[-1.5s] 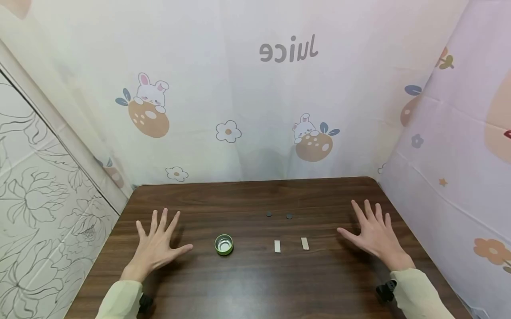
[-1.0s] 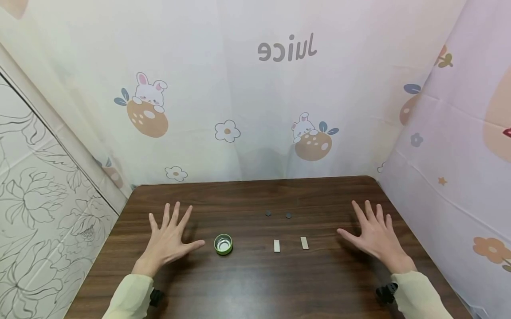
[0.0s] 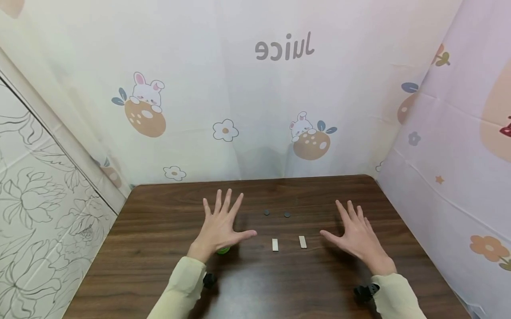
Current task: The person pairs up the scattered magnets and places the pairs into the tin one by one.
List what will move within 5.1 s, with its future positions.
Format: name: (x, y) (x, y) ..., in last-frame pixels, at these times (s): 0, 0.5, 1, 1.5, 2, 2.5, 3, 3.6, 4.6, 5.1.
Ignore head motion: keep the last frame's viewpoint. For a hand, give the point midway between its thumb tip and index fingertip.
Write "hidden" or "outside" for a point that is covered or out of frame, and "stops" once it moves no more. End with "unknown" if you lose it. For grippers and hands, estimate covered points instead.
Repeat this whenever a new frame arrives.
silver rectangular magnet: (303, 242) (303, 242) (303, 242) (303, 242) (303, 242) (303, 242) (302, 242) (301, 242) (293, 242) (291, 243)
left hand: (255, 214) (277, 216) (286, 229) (289, 235) (286, 241) (283, 244) (282, 245) stops

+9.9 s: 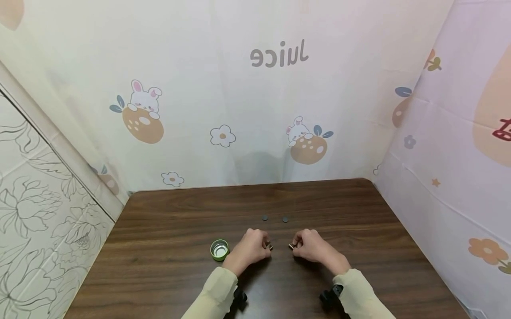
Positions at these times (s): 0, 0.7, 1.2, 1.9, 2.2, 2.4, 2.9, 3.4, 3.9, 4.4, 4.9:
silver rectangular magnet: (291, 246) (292, 245) (295, 243) (294, 244) (293, 242) (292, 242) (286, 243) (280, 244) stops
right hand: (304, 251) (306, 250) (306, 250) (306, 249) (305, 249) (304, 249) (297, 248) (290, 247) (289, 249) (289, 245) (288, 244)

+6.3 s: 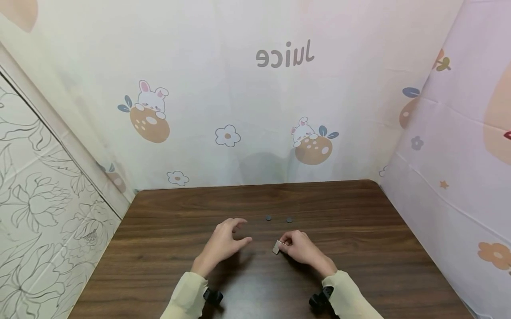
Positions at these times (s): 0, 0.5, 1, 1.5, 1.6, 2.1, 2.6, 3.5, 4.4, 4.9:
silver rectangular magnet: (276, 247) (277, 246) (274, 244) (273, 241) (272, 241) (263, 238) (251, 235) (230, 242) (224, 249) (222, 250)
silver rectangular magnet: (278, 246) (277, 246) (275, 244) (273, 242) (273, 242) (264, 238) (252, 236) (231, 243) (225, 249) (223, 250)
left hand: (256, 231) (237, 233) (228, 242) (233, 247) (233, 247) (236, 253) stops
right hand: (288, 248) (288, 247) (286, 245) (284, 244) (283, 244) (274, 239) (261, 236) (240, 244) (232, 250) (230, 249)

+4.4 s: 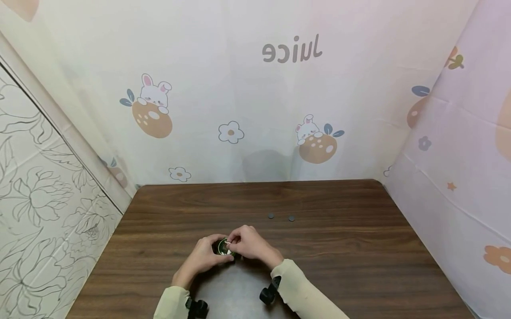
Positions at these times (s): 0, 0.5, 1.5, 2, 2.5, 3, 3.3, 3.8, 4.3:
right hand: (234, 248) (233, 247) (238, 242) (247, 239) (264, 232) (280, 224) (290, 218) (298, 211) (299, 209)

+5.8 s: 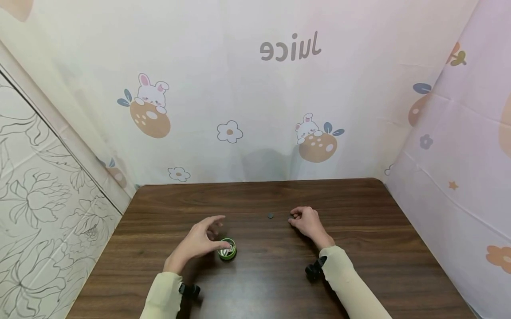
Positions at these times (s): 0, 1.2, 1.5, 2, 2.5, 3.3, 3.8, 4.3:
left hand: (235, 232) (284, 207) (284, 212) (281, 215) (281, 216) (282, 221) stops

